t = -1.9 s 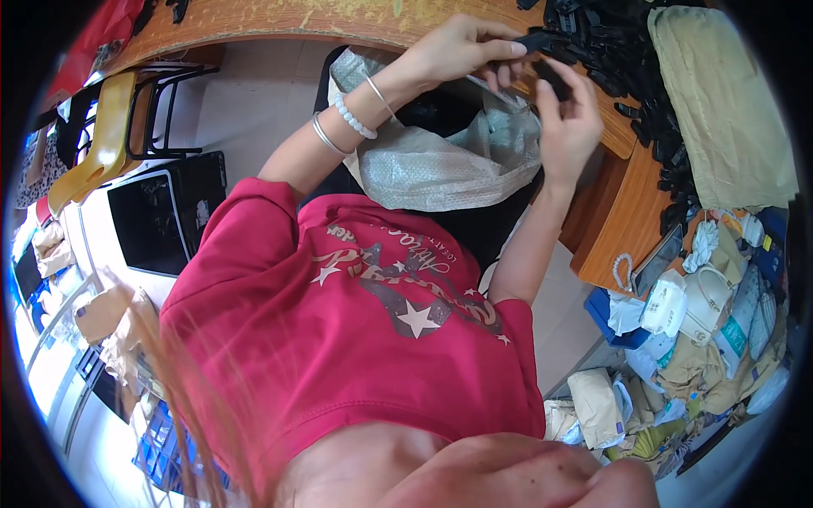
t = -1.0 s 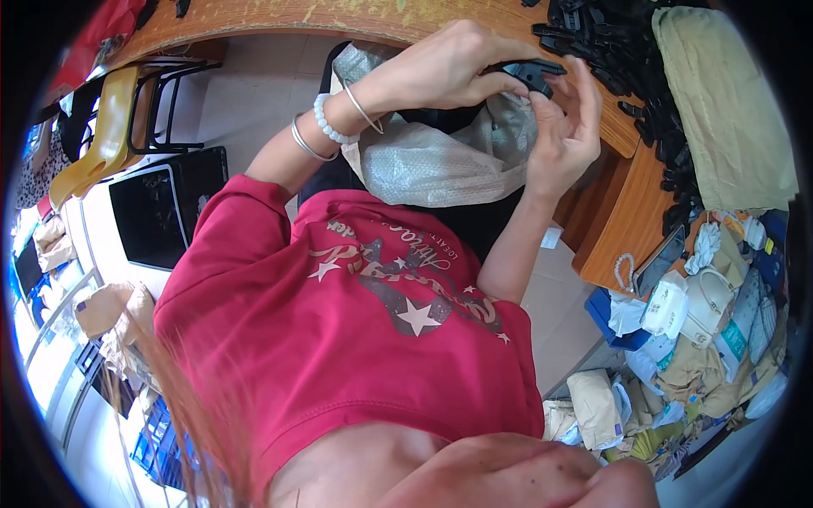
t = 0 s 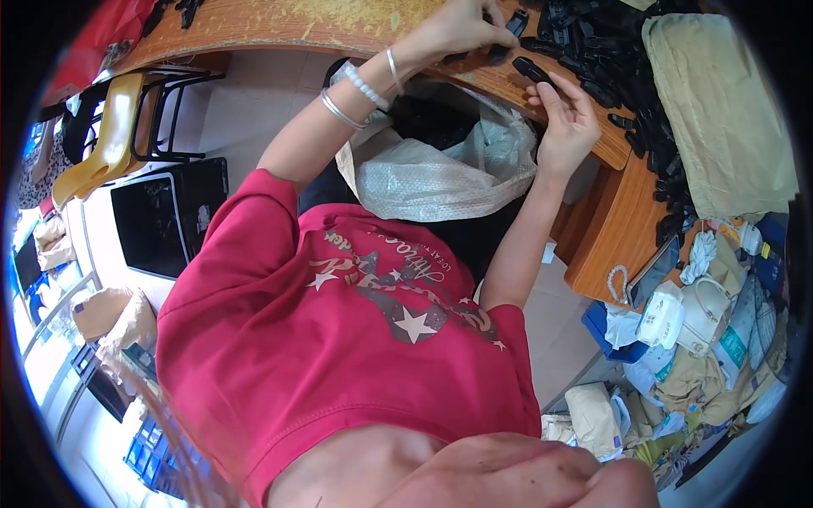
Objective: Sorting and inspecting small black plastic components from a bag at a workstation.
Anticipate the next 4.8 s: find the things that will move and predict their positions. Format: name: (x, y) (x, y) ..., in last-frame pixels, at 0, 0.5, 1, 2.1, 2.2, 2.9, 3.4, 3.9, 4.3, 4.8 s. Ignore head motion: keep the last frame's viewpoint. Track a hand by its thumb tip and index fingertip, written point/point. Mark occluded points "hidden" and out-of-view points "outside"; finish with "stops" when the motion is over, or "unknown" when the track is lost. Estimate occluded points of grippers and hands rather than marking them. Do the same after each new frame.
black plastic clip half: (514, 25) (528, 57) (510, 73) hidden hidden hidden hidden hidden hidden hidden
black plastic clip half: (531, 71) (521, 74) (513, 83) hidden hidden hidden hidden hidden hidden hidden
pile of black plastic parts: (606, 57) (606, 57) (606, 57) outside outside outside (550, 10) (595, 41) (607, 46) (644, 102)
left hand: (511, 40)/(496, 34) (518, 74)/(510, 68) (498, 101)/(505, 70) (434, 23)/outside (434, 27)/outside (464, 35)/outside (490, 33)/outside (493, 93)/(518, 40) (546, 125)/(576, 69) (583, 131)/(617, 89)
right hand: (541, 84)/(547, 72) (531, 85)/(539, 70) (522, 91)/(534, 66) (415, 37)/outside (416, 39)/outside (431, 57)/(477, 5) (473, 37)/(528, 4) (628, 64)/(638, 61) (589, 48)/(590, 34) (647, 129)/(673, 147)

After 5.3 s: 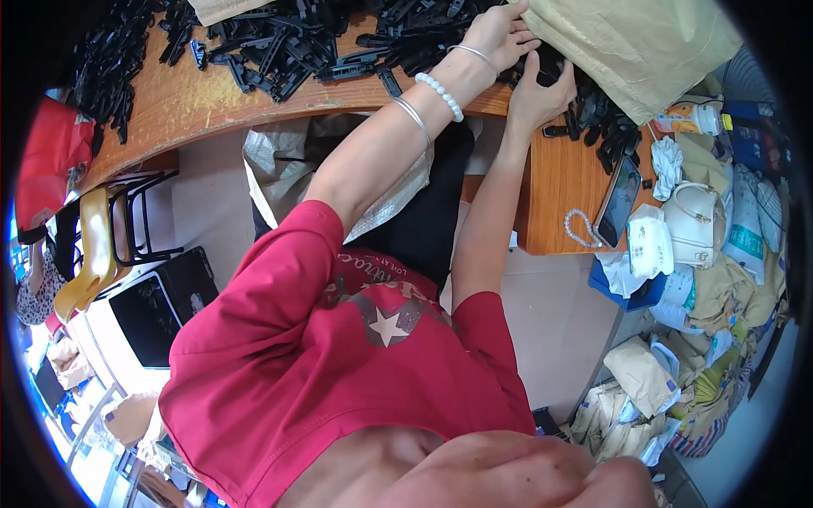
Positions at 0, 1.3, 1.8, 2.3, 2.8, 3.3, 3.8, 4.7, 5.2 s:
pile of black plastic parts: (540, 63) (518, 57) (528, 62) (522, 59) (507, 61) (498, 72) (501, 66) (331, 51) (331, 51)
black plastic clip half: hidden hidden hidden hidden hidden hidden hidden (468, 93) (325, 123)
left hand: outside/(528, 7) (473, 97)/(496, 26) (501, 126)/(536, 74) (498, 117)/(523, 55) (486, 98)/(496, 36) (483, 104)/(492, 40) (470, 120)/(483, 55) (284, 42)/(292, 26) (269, 83)/(275, 79)
right hand: (529, 50)/(564, 55) (496, 33)/(492, 25) (579, 104)/(591, 104) (557, 82)/(559, 77) (520, 56)/(522, 40) (546, 95)/(567, 80) (536, 92)/(540, 80) (474, 101)/(477, 81) (341, 126)/(334, 105)

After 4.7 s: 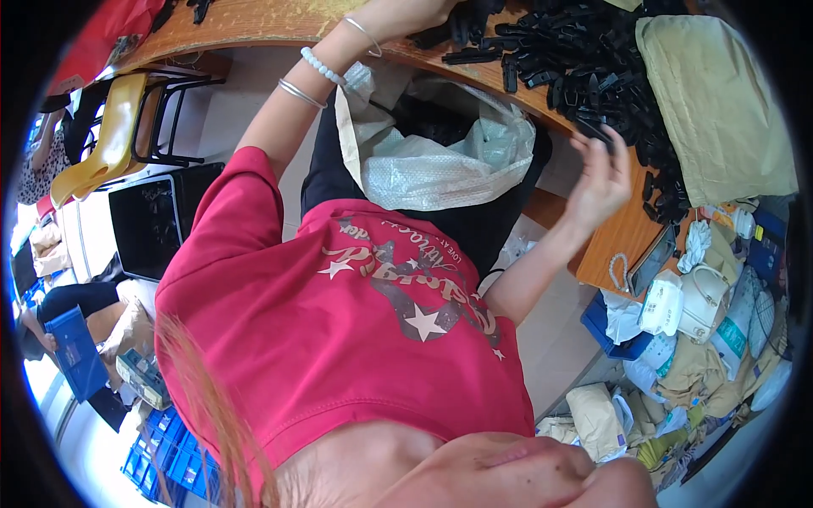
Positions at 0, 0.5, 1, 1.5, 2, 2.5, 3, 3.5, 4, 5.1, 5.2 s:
black plastic clip half: hidden (466, 23) (481, 99) (439, 92) hidden hidden hidden hidden hidden hidden hidden
black plastic clip half: (593, 132) (470, 92) (483, 111) (434, 99) hidden hidden hidden hidden hidden hidden hidden
black plastic clip half: hidden hidden (517, 77) (517, 77) (517, 85) (481, 113) (485, 121) hidden hidden hidden hidden
black plastic clip: hidden hidden hidden hidden hidden hidden hidden hidden (477, 34) (448, 103) (426, 105)
left hand: outside (451, 28)/(454, 27) (475, 123)/(487, 90) (440, 56)/(445, 80) (453, 14)/(454, 4) (469, 91)/(483, 97) (472, 137)/(485, 102) (462, 93)/(465, 80) (466, 31)/(496, 14) (463, 62)/(456, 83) (464, 59)/(454, 83)
right hand: (597, 142)/(604, 126) (484, 103)/(487, 81) (493, 123)/(502, 102) (521, 94)/(527, 88) (526, 101)/(535, 90) (495, 124)/(501, 107) (493, 125)/(509, 102) (575, 66)/(573, 52) (595, 53)/(600, 47) (574, 57)/(571, 48) (569, 43)/(571, 37)

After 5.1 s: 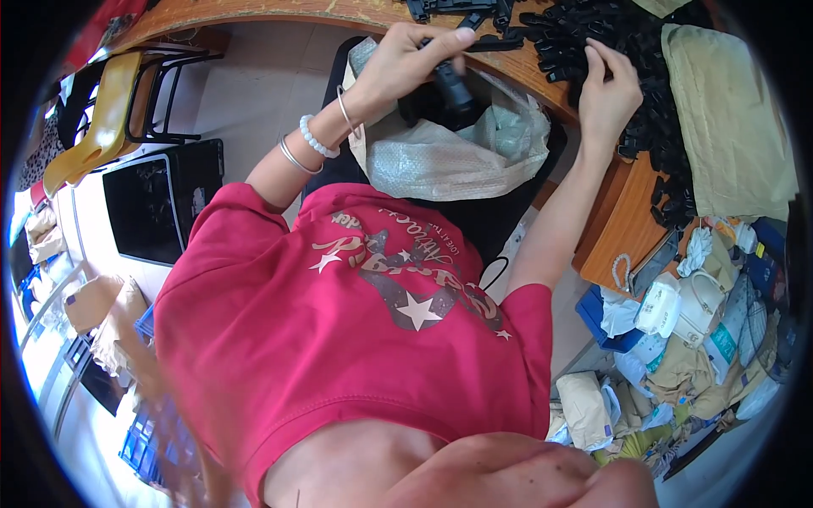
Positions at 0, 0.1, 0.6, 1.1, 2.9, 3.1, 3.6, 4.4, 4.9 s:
black plastic clip: (453, 86) (430, 87) hidden hidden hidden hidden hidden hidden hidden
black plastic clip half: (495, 44) (495, 44) (509, 67) (508, 86) hidden hidden hidden hidden hidden
black plastic clip half: hidden hidden (593, 70) (507, 110) hidden hidden hidden hidden hidden
black plastic clip half: hidden hidden hidden hidden (529, 48) (522, 63) hidden hidden hidden
black plastic clip half: hidden hidden hidden hidden hidden hidden hidden (609, 30) (552, 74)
left hand: (472, 44)/(464, 65) (474, 41)/(461, 65) (488, 67)/(494, 58) (495, 77)/(507, 75) (522, 40)/(522, 37) (515, 83)/(529, 52) (488, 52)/(487, 55) (526, 29)/(521, 20) (561, 54)/(541, 57)
right hand: (589, 46)/(588, 37) (585, 32)/(587, 25) (586, 67)/(598, 53) (528, 121)/(536, 97) (536, 73)/(540, 62) (536, 76)/(542, 71) (536, 45)/(533, 39) (603, 32)/(607, 22) (564, 85)/(572, 72)

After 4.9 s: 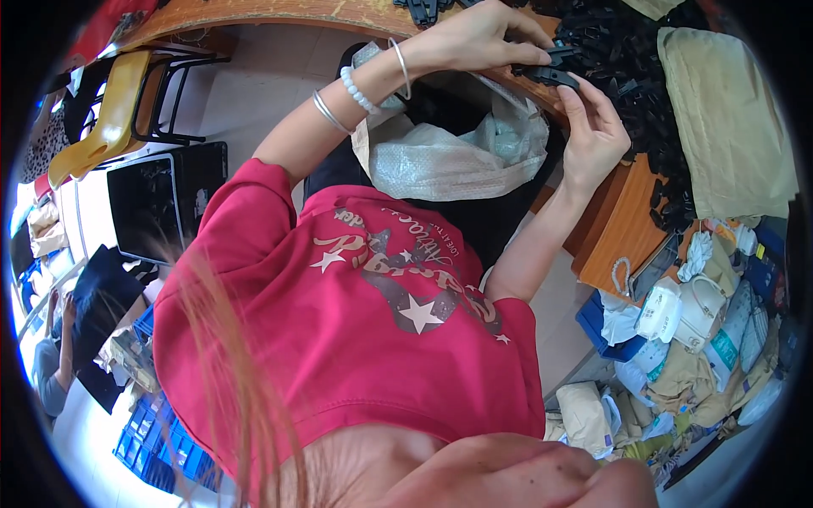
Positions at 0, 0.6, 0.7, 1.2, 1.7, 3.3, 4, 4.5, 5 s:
black plastic clip half: (559, 55) (524, 85) (507, 88) hidden hidden hidden hidden hidden hidden
black plastic clip half: (550, 76) (524, 95) (505, 97) hidden hidden hidden hidden hidden hidden
black plastic clip half: hidden hidden hidden (545, 30) (517, 70) hidden hidden hidden hidden
black plastic clip half: hidden hidden hidden hidden hidden (527, 69) (500, 86) hidden hidden
left hand: (557, 56)/(539, 59) (505, 101)/(519, 74) (498, 115)/(502, 80) (493, 29)/(463, 18) (487, 38)/(492, 36) (471, 17)/(452, 8) (485, 95)/(499, 60) (483, 107)/(474, 79) (499, 33)/(502, 18)
right hand: (562, 87)/(570, 74) (525, 99)/(549, 79) (520, 98)/(531, 87) (548, 32)/(557, 30) (535, 74)/(531, 58) (540, 70)/(549, 54) (511, 90)/(535, 61) (550, 71)/(556, 71) (549, 54)/(563, 50)

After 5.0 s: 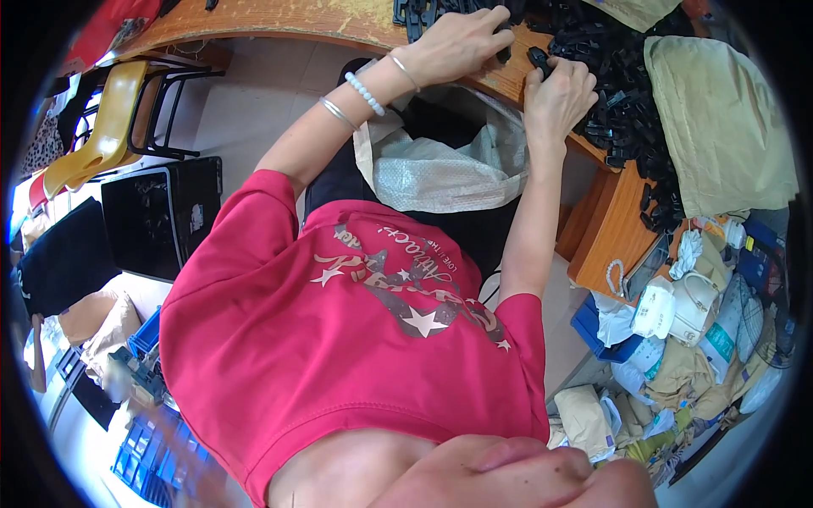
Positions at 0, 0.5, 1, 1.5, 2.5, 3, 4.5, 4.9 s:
black plastic clip half: hidden (524, 69) (503, 79) hidden hidden hidden hidden hidden
black plastic clip half: hidden hidden hidden hidden (504, 60) (514, 89) hidden hidden
black plastic clip half: hidden hidden hidden hidden (507, 83) (507, 101) hidden hidden
left hand: (494, 50)/(498, 35) (502, 57)/(509, 57) (512, 96)/(517, 88) (501, 80)/(502, 84) (502, 59)/(496, 58) (495, 112)/(510, 82) (503, 55)/(513, 58) (495, 102)/(513, 70)
right hand: (541, 69)/(554, 65) (517, 94)/(526, 77) (523, 103)/(531, 80) (525, 89)/(531, 84) (519, 91)/(521, 76) (509, 106)/(530, 83) (529, 101)/(536, 84) (508, 103)/(533, 82)

